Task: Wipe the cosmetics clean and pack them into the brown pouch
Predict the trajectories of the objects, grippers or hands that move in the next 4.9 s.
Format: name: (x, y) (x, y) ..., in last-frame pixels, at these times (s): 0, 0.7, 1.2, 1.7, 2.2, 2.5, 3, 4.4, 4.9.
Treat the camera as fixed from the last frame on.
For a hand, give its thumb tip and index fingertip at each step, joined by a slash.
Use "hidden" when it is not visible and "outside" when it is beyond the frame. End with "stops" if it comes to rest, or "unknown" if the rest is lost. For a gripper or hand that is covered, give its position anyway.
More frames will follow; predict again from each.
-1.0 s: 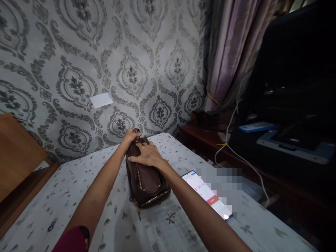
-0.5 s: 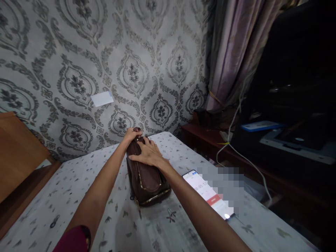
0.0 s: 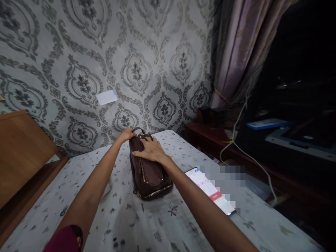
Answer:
right hand: (133, 153)/(140, 141) (132, 153)/(137, 142) (132, 152)/(137, 143) (133, 155)/(138, 143) (133, 155)/(139, 145) (133, 155)/(139, 145) (133, 156)/(139, 145) (133, 157)/(139, 146) (134, 158)/(137, 148)

